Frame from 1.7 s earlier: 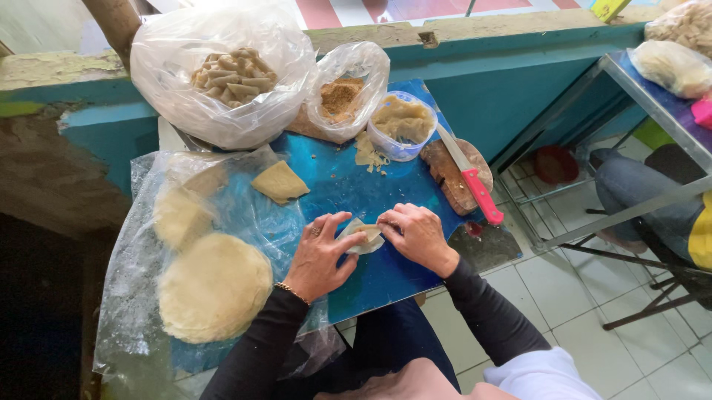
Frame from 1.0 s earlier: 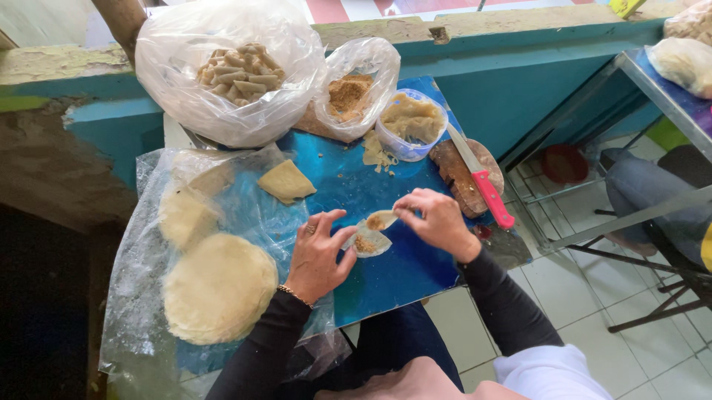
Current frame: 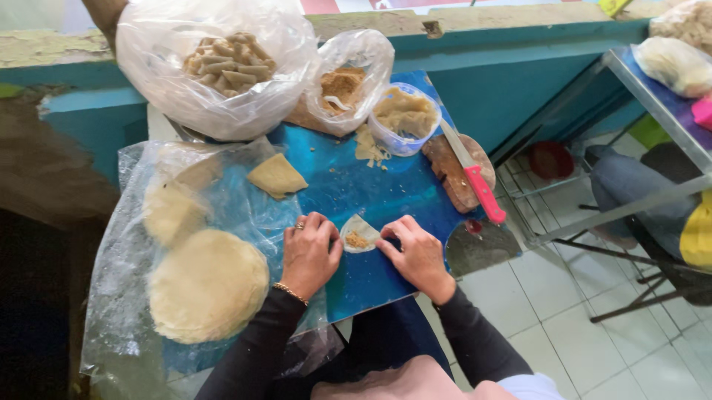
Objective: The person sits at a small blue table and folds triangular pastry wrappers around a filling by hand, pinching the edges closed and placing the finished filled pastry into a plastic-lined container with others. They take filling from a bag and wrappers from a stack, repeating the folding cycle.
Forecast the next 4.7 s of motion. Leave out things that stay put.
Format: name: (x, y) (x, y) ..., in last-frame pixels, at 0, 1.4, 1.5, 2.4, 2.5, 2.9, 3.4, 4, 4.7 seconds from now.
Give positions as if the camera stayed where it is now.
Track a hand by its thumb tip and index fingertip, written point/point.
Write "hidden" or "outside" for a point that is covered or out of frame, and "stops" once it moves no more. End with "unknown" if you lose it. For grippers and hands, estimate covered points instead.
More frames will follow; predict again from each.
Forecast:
triangular pastry wrapper: (359, 236) (355, 227) (356, 228) (355, 221) (355, 223) (355, 220) (355, 207) (260, 36) hidden
left hand: (339, 240)/(333, 239) (350, 228)/(348, 227) (351, 228)/(347, 220) (352, 231)/(347, 221) (351, 230)/(347, 223) (351, 228)/(349, 219) (332, 202)/(337, 194) (301, 201)/(302, 189) (283, 196)/(285, 172)
right hand: (378, 242)/(384, 236) (359, 232)/(363, 225) (363, 231)/(366, 224) (361, 231)/(364, 226) (361, 228)/(365, 224) (360, 228)/(363, 221) (358, 224)/(359, 202) (271, 50)/(269, 35) (295, 163)/(293, 160)

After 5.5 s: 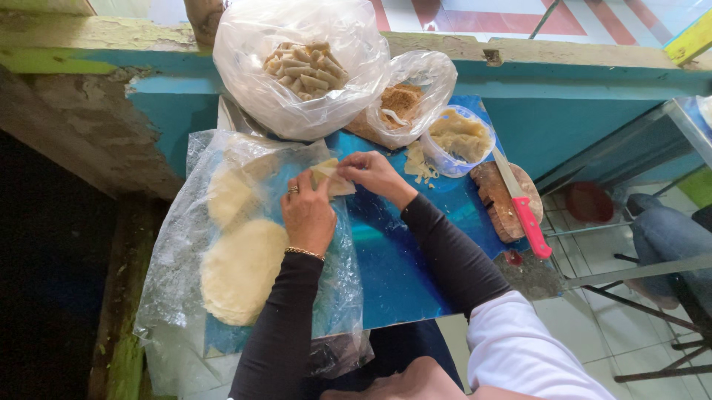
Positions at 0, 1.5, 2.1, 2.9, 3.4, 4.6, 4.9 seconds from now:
small white plastic spoon: (392, 116) (392, 116) (392, 116) (392, 116) (392, 116) (409, 111) (414, 197)
triangular pastry wrapper: (329, 173) (408, 256) stops
left hand: (322, 195)/(325, 181) (379, 259)/(385, 255) (379, 259)/(388, 252) (378, 260)/(388, 255) (378, 254)/(386, 244) (376, 243)/(382, 235) (380, 240)/(387, 222)
right hand: (343, 172)/(339, 170) (453, 174)/(453, 164) (431, 231)/(405, 218) (411, 271)/(398, 244) (441, 154)/(438, 141) (428, 107)/(430, 112) (432, 188)/(430, 188)

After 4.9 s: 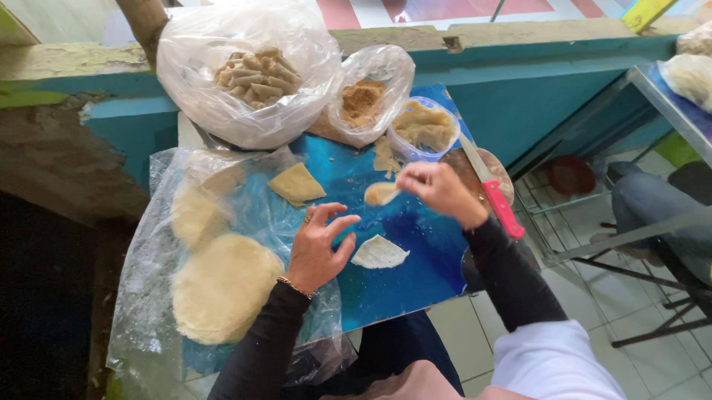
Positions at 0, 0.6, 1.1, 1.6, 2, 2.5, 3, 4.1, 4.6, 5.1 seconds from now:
small white plastic spoon: (385, 192) (392, 241) (397, 239) (380, 107) hidden hidden hidden (360, 111) stops
triangular pastry wrapper: (379, 253) (385, 251) (383, 253) (383, 254) (385, 254) (378, 251) (374, 249) (375, 243) stops
left hand: (351, 239)/(356, 221) (370, 271)/(380, 251) (365, 259)/(371, 243) (364, 243)/(364, 236) (360, 252)/(368, 240) (357, 259)/(351, 253) (367, 256)/(365, 243) (370, 249)/(366, 246) (373, 254)/(367, 249) (370, 248)/(367, 241)
right hand: (401, 182)/(399, 182) (405, 235)/(408, 231) (411, 231)/(413, 226) (401, 105)/(399, 106) (385, 135)/(383, 125) (400, 256)/(406, 251) (382, 262)/(390, 248) (380, 246)/(383, 238) stops

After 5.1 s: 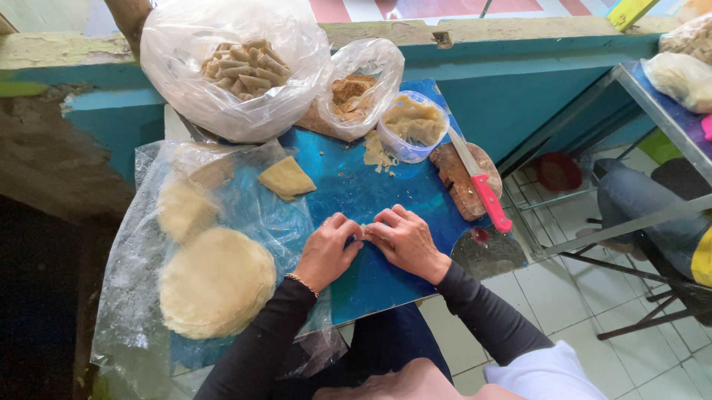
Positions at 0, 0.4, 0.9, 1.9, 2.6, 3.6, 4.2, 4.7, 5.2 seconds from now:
triangular pastry wrapper: (364, 231) (361, 226) (335, 127) hidden hidden hidden hidden hidden hidden
triangular pastry wrapper: (286, 178) (286, 178) (286, 178) (296, 166) (365, 232) (372, 236) stops
left hand: (359, 242)/(356, 234) (342, 218)/(344, 214) (327, 213)/(329, 209) (313, 208)/(304, 181) (348, 238)/(349, 230) (350, 246)/(351, 240) stops
right hand: (369, 238)/(368, 231) (365, 242)/(362, 220) (345, 127)/(335, 120) (304, 158)/(302, 157) (381, 253)/(368, 242) (402, 166)/(405, 149) (398, 204)/(384, 193) (394, 226)/(364, 216) (407, 166)/(415, 142)

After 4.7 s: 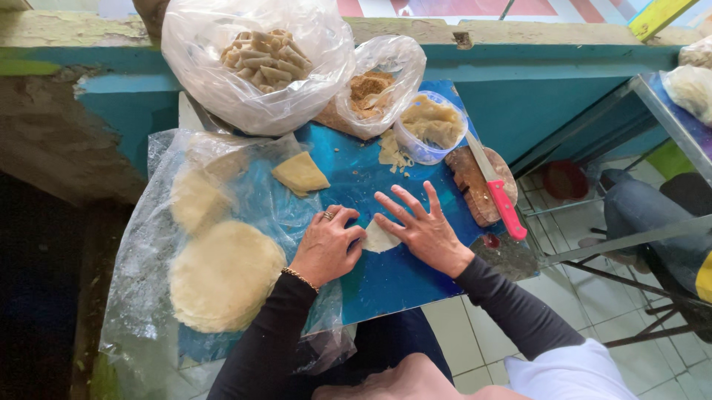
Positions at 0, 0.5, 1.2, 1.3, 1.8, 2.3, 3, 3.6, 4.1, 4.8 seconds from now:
small white plastic spoon: hidden hidden (363, 104) (368, 103) (394, 163) (387, 223) (393, 225) (390, 116) (362, 105) (362, 105)
left hand: (358, 245)/(360, 240) (358, 244)/(359, 238) (362, 246)/(362, 240) (360, 245)/(361, 240) (351, 225)/(358, 206) (366, 251)/(382, 232) (366, 254)/(377, 237) (365, 255)/(369, 236) (359, 247)/(351, 240) (370, 245)/(368, 236)
right hand: (404, 228)/(375, 216) (420, 167)/(430, 143) (374, 91)/(373, 96) (386, 91)/(384, 97) (420, 158)/(415, 165) (406, 216)/(405, 214) (409, 217)/(410, 215) (423, 119)/(414, 122) (392, 187)/(399, 183) (385, 245)/(391, 231)

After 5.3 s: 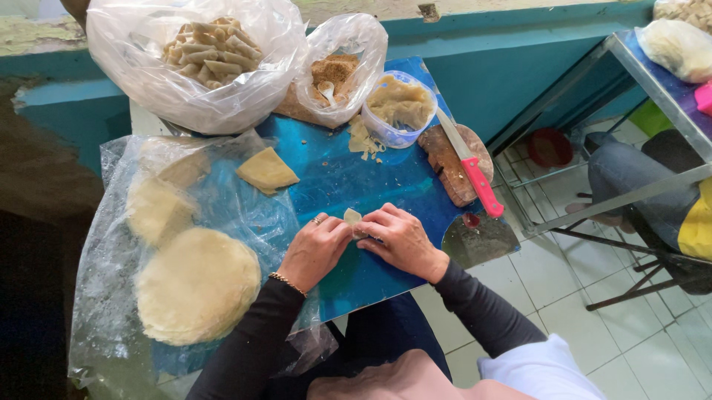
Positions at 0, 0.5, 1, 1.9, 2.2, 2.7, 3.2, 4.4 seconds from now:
triangular pastry wrapper: (354, 223) (351, 219) (351, 218) (351, 213) (350, 209) (327, 100) hidden hidden
left hand: (350, 238)/(347, 234) (347, 220)/(342, 218) (347, 228)/(342, 224) (347, 219)/(343, 215) (346, 211)/(345, 209) (325, 193)/(329, 184) (340, 210)/(337, 207) (270, 189)/(261, 174)
right hand: (360, 243)/(358, 228) (355, 224)/(356, 217) (353, 224)/(353, 217) (357, 220)/(358, 214) (360, 220)/(353, 206) (332, 111)/(324, 100) (273, 176)/(268, 159) (282, 167)/(283, 165)

